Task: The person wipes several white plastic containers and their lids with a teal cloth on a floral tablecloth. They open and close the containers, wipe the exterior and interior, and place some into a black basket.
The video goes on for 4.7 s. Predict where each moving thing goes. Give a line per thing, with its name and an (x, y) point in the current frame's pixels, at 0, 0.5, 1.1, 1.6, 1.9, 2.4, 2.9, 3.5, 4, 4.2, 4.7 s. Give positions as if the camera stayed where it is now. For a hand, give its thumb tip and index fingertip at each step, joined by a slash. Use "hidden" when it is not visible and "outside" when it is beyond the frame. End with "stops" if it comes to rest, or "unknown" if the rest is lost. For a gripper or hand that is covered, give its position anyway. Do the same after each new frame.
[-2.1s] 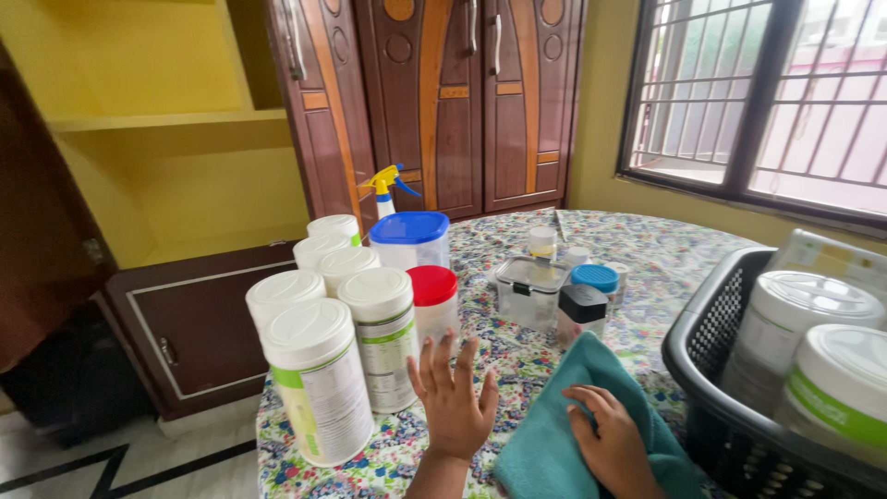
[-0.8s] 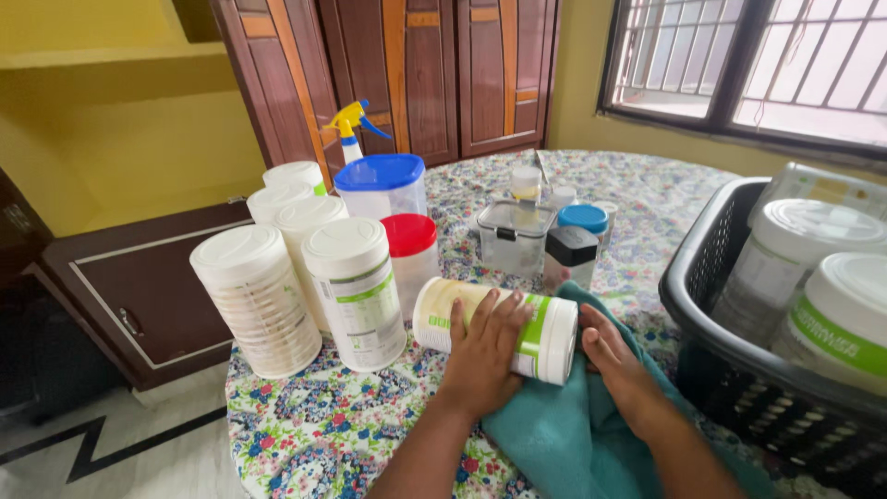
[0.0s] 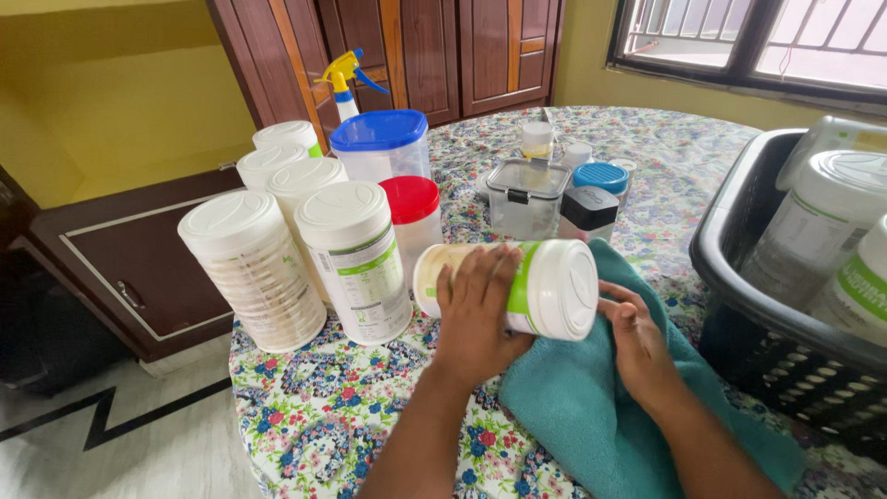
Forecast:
white plastic canister with green label: (496, 287) (523, 289) (496, 267) (450, 267) stops
white round screw lid: (568, 290) (595, 318) (619, 297) (626, 264) (571, 285) (533, 305) (536, 344) (546, 323) (541, 326) (547, 308) (526, 308)
teal cloth: (603, 391) (603, 391) (603, 391) (603, 391) (603, 391) (629, 389) (630, 424) (630, 436) (605, 443) (601, 441) (588, 458)
left hand: (532, 333)/(512, 250) (551, 341)/(543, 264) (523, 298)/(443, 234) (479, 291)/(482, 255) (530, 311)/(541, 271) (501, 305)/(493, 285) (526, 304)/(565, 308) (526, 307)/(542, 277) (535, 306)/(551, 276) (516, 290)/(556, 293) (509, 290)/(519, 268)
right hand: (620, 310)/(580, 300) (577, 366)/(587, 293) (609, 333)/(615, 295) (631, 305)/(643, 280) (624, 329)/(648, 283) (663, 294)/(665, 274) (560, 356)/(547, 319) (575, 356)/(568, 334) (564, 330)/(559, 293) (541, 361)/(527, 325) (541, 365)/(532, 331)

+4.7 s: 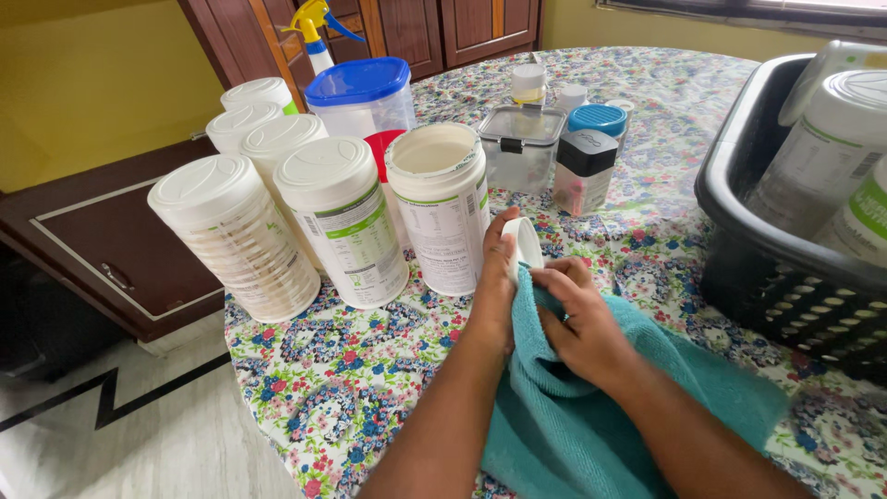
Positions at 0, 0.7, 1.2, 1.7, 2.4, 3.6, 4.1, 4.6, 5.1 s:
white round screw lid: (523, 254) (537, 252) (570, 266) (552, 260) (526, 253) (562, 272) (582, 277) (580, 286) (472, 286)
teal cloth: (596, 395) (594, 395) (606, 376) (611, 386) (614, 381) (606, 406) (616, 409) (603, 416) (582, 415)
left hand: (504, 236)/(514, 212) (540, 237)/(520, 210) (552, 252)/(585, 246) (574, 253)/(595, 255) (526, 247)/(502, 227) (558, 270)/(561, 226) (576, 308)/(580, 236) (594, 326)/(582, 241) (426, 275)/(454, 257)
right hand: (541, 309)/(531, 276) (566, 304)/(544, 279) (603, 274)/(608, 221) (607, 272)/(584, 238) (577, 289)/(553, 242) (564, 301)/(553, 280) (572, 309)/(558, 297) (571, 310)/(559, 292) (550, 317)/(551, 287)

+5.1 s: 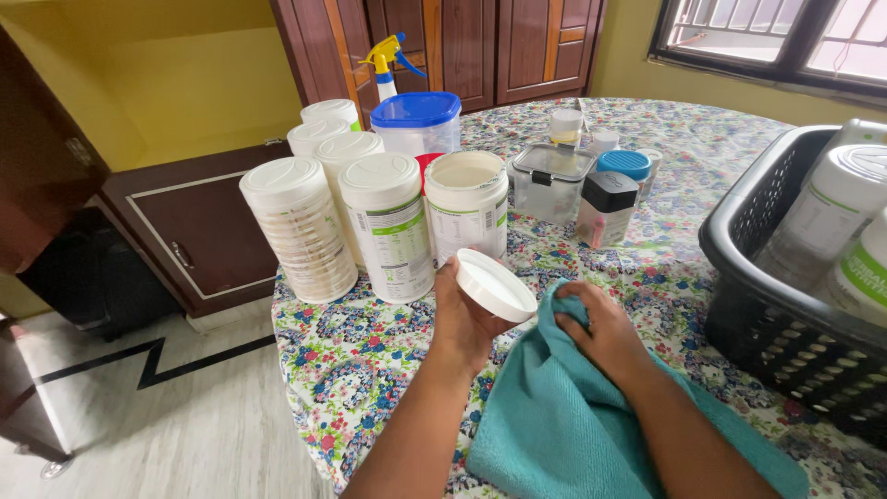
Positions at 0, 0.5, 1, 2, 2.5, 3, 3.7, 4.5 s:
white plastic canister with green label: (467, 215) (467, 215) (474, 208) (516, 227) (530, 223) (536, 229) (572, 218) (607, 210)
white round screw lid: (495, 286) (404, 321) (400, 332) stops
teal cloth: (575, 409) (582, 407) (582, 372) (583, 380) (587, 375) (593, 384) (606, 378) (614, 383)
left hand: (456, 264)/(482, 256) (417, 346)/(366, 303) (513, 248)/(426, 232) (486, 221)/(512, 223) (504, 225)/(507, 229) (533, 232)/(505, 218) (525, 224)/(518, 197) (550, 254)/(545, 224)
right hand: (558, 318)/(562, 292) (582, 310)/(588, 282) (638, 266)/(612, 275) (575, 297)/(585, 277) (597, 276)/(612, 271) (625, 275)/(613, 285) (655, 269)/(628, 271) (663, 261)/(652, 244)

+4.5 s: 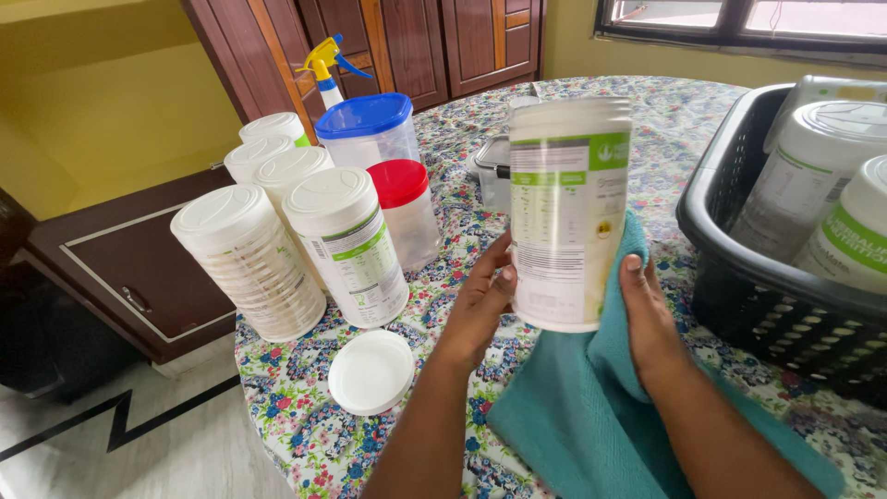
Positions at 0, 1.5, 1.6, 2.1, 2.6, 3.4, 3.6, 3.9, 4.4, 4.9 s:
white plastic canister with green label: (567, 215) (564, 228) (564, 228) (539, 235) (554, 283) (544, 324) (534, 327) (566, 313) (538, 305) (532, 286)
teal cloth: (603, 395) (601, 404) (600, 406) (595, 388) (617, 385) (631, 372) (624, 377) (642, 412) (618, 412) (608, 407)
left hand: (515, 272)/(506, 234) (522, 274)/(510, 245) (505, 273)/(485, 242) (503, 257)/(502, 239) (509, 265)/(497, 256) (507, 261)/(520, 241) (493, 269)/(506, 240) (507, 264)/(496, 226) (495, 258)/(464, 230) (523, 263)/(488, 236)
right hand: (631, 260)/(617, 240) (625, 252)/(599, 247) (629, 251)/(602, 254) (581, 293)/(575, 241) (617, 263)/(600, 217) (577, 297)/(551, 255) (547, 333)/(518, 306) (633, 267)/(618, 220) (572, 293)/(556, 249) (572, 290)/(577, 240)

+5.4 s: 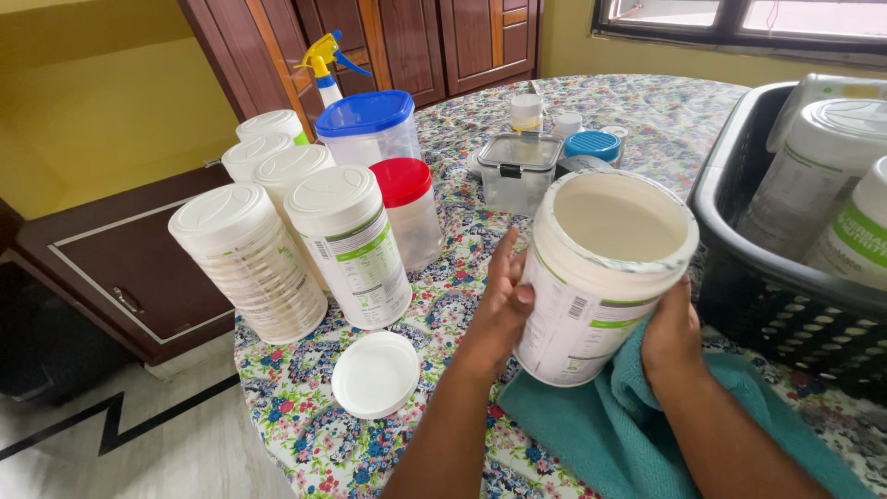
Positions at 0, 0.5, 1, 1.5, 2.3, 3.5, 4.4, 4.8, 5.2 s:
white plastic canister with green label: (596, 281) (610, 307) (513, 252) (494, 247) (486, 248) (517, 259) (481, 253) (498, 250) (501, 254)
teal cloth: (617, 423) (611, 430) (595, 360) (623, 381) (623, 381) (623, 381) (604, 373) (622, 315) (582, 329)
left hand: (526, 293)/(513, 226) (582, 365)/(543, 246) (533, 311)/(462, 229) (505, 290)/(432, 230) (495, 284)/(439, 240) (515, 307)/(469, 236) (497, 286)/(419, 236) (501, 290)/(430, 237) (509, 299)/(465, 234)
right hand: (679, 265)/(652, 255) (644, 256)/(605, 251) (584, 311)/(585, 260) (667, 256)/(690, 240) (529, 372)/(522, 330) (535, 337)/(548, 324) (581, 316)/(592, 268) (641, 261)/(662, 226) (547, 331)/(577, 255)

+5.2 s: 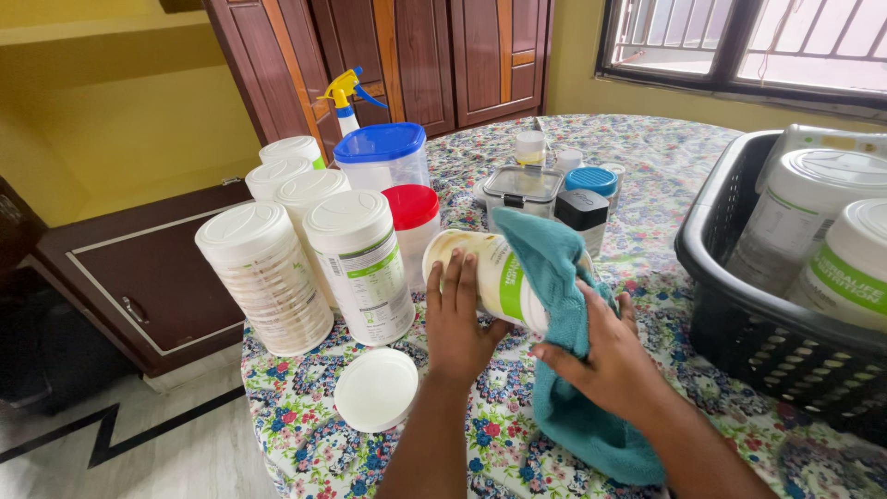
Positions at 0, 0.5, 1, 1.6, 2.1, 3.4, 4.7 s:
white plastic canister with green label: (502, 277) (530, 282) (538, 293) (529, 296) (536, 306) (460, 266) (451, 262)
teal cloth: (571, 347) (603, 416) (706, 359) (630, 341) (633, 322) (591, 381) (621, 408)
left hand: (508, 320)/(469, 258) (540, 340)/(526, 271) (553, 351)/(534, 265) (562, 341)/(519, 261) (568, 359)/(535, 268) (492, 285)/(409, 256) (463, 276)/(441, 305)
right hand: (542, 352)/(572, 282) (557, 369)/(553, 332) (583, 364)/(585, 334) (670, 273)/(658, 269) (641, 283)/(642, 266) (569, 325)/(576, 315) (552, 350)/(565, 310)

